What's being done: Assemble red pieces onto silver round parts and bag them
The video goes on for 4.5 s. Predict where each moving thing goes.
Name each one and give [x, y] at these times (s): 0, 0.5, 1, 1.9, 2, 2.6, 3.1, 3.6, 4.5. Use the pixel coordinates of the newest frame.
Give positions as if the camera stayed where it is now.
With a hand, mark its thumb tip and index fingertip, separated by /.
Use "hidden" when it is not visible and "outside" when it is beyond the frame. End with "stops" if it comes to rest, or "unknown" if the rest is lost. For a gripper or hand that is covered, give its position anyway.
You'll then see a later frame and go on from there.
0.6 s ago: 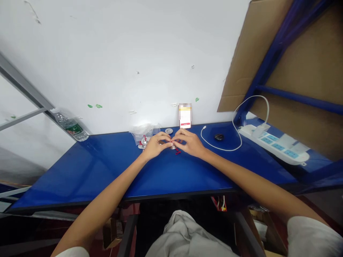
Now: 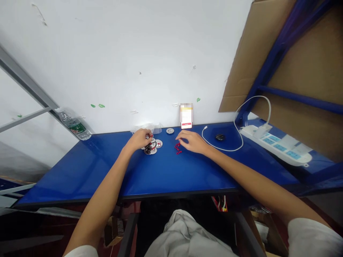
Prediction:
small red loop piece: [177, 146] [177, 146] [173, 137] [163, 130] [163, 130] [169, 134] stops
left hand: [151, 140]/[152, 139] [169, 142]/[171, 142] [173, 139]/[173, 135] [164, 130]/[165, 129] [164, 130]/[165, 129] [168, 134]/[170, 133] [169, 134]/[170, 134] [170, 136]/[169, 134] [171, 137]/[166, 135]
right hand: [180, 140]/[175, 141] [179, 145]/[177, 146] [174, 138]/[174, 137] [172, 132]/[171, 134] [172, 133]/[171, 134] [177, 137]/[171, 137] [175, 136]/[170, 134] [172, 137]/[169, 130] [171, 137]/[170, 138]

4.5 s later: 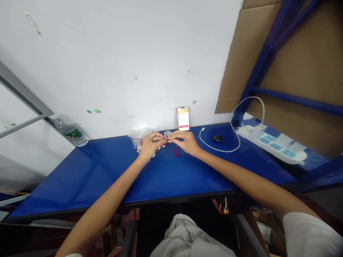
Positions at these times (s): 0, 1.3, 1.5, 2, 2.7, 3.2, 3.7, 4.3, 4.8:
silver round part: [166, 140] [151, 147] hidden hidden hidden hidden hidden hidden hidden
small red loop piece: [167, 139] [149, 143] hidden hidden hidden hidden hidden hidden hidden
silver round part: [167, 133] [167, 133] [167, 133] [167, 133] [167, 133] [167, 133] [166, 133] [169, 142] [167, 142]
small red loop piece: [178, 147] [178, 147] [179, 148] [171, 145] [169, 143] [165, 143] [163, 141] [167, 141] [167, 140]
left hand: [168, 141]/[163, 139] [150, 144]/[151, 145] [153, 142]/[154, 144] [172, 147]/[173, 146] [169, 143]/[171, 142] [166, 142]/[167, 143] [164, 141]/[164, 141] [168, 142]/[169, 143] [168, 141]/[168, 143]
right hand: [169, 141]/[168, 141] [182, 150]/[179, 148] [182, 148]/[181, 149] [169, 147]/[171, 147] [169, 143]/[170, 147] [172, 138]/[169, 137] [170, 133]/[169, 135] [172, 142]/[167, 141] [169, 143]/[167, 138]

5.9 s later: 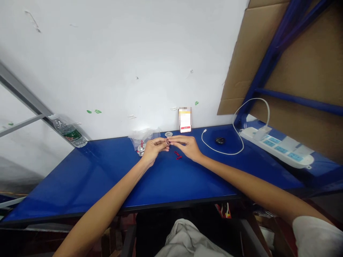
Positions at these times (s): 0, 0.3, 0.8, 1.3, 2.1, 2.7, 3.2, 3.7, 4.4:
left hand: [170, 143]/[169, 143] [170, 143]/[170, 142] [171, 142]/[170, 142] [170, 142]/[169, 143] [172, 144]/[170, 146] [172, 143]/[170, 145] [171, 141]/[170, 142] [170, 143]/[170, 144] [174, 148]/[173, 137]
right hand: [172, 143]/[168, 141] [172, 143]/[168, 140] [172, 141]/[168, 138] [172, 143]/[168, 141] [173, 144]/[169, 141] [174, 145]/[170, 141] [173, 142]/[170, 139] [172, 143]/[170, 140] [174, 147]/[173, 147]

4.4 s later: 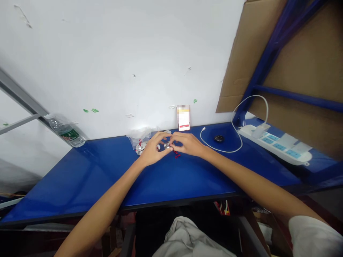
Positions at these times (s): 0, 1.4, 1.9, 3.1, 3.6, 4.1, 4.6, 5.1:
silver round part: [169, 146] [151, 145] hidden hidden hidden hidden hidden hidden
small red loop piece: [170, 144] [149, 140] hidden hidden hidden hidden hidden hidden
silver round part: [167, 133] [167, 133] [167, 133] [167, 133] [168, 138] [168, 143] stops
small red loop piece: [176, 153] [175, 150] [168, 142] [162, 137] [163, 137] [168, 141] [167, 143] [167, 145]
left hand: [173, 146]/[171, 135] [155, 136]/[155, 139] [170, 143]/[171, 138] [164, 136]/[165, 137] [164, 137]/[164, 136] [168, 143]/[169, 143] [166, 144]/[169, 144] [169, 147]/[172, 148]
right hand: [173, 146]/[172, 145] [175, 152]/[173, 150] [169, 143]/[171, 138] [170, 136]/[169, 136] [170, 140]/[170, 142] [172, 142]/[168, 142] [180, 129]/[174, 127] [185, 106]/[186, 106]

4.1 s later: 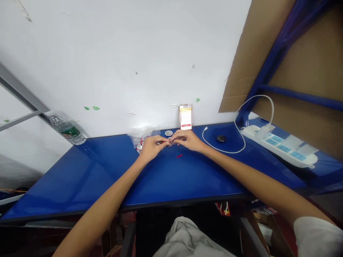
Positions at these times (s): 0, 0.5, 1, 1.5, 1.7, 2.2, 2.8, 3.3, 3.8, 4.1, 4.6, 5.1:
right hand: [173, 141]/[170, 141] [181, 129]/[176, 127] [187, 105]/[188, 105] [188, 106]/[188, 105] [189, 109]/[188, 105] [187, 110]/[188, 105] [186, 122]/[184, 118] [172, 145]/[174, 143] [171, 141]/[175, 141] stops

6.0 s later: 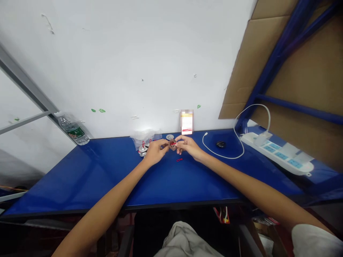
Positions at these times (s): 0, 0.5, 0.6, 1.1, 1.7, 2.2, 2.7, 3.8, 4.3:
silver round part: [173, 145] [162, 141] [158, 137] [152, 146] hidden hidden hidden hidden hidden
small red loop piece: [173, 143] [162, 138] [155, 135] [151, 143] hidden hidden hidden hidden hidden
silver round part: [170, 136] [170, 136] [170, 136] [170, 136] [170, 136] [170, 137] [172, 139] [172, 145] [172, 146]
small red loop piece: [180, 160] [180, 160] [180, 160] [180, 160] [176, 147] [165, 136] [166, 136] [172, 142] [171, 143]
left hand: [171, 146]/[173, 148] [162, 137]/[162, 140] [154, 136]/[155, 138] [151, 141]/[149, 142] [176, 148]/[177, 147] [164, 137]/[167, 137] [165, 139]/[169, 136] [169, 146]/[171, 146] [170, 145]/[170, 145]
right hand: [174, 144]/[175, 143] [174, 143]/[174, 143] [176, 146]/[175, 144] [181, 160]/[181, 162] [174, 148]/[177, 145] [169, 137]/[171, 135] [172, 139]/[173, 139] [172, 145]/[170, 143] [171, 148]/[169, 143]

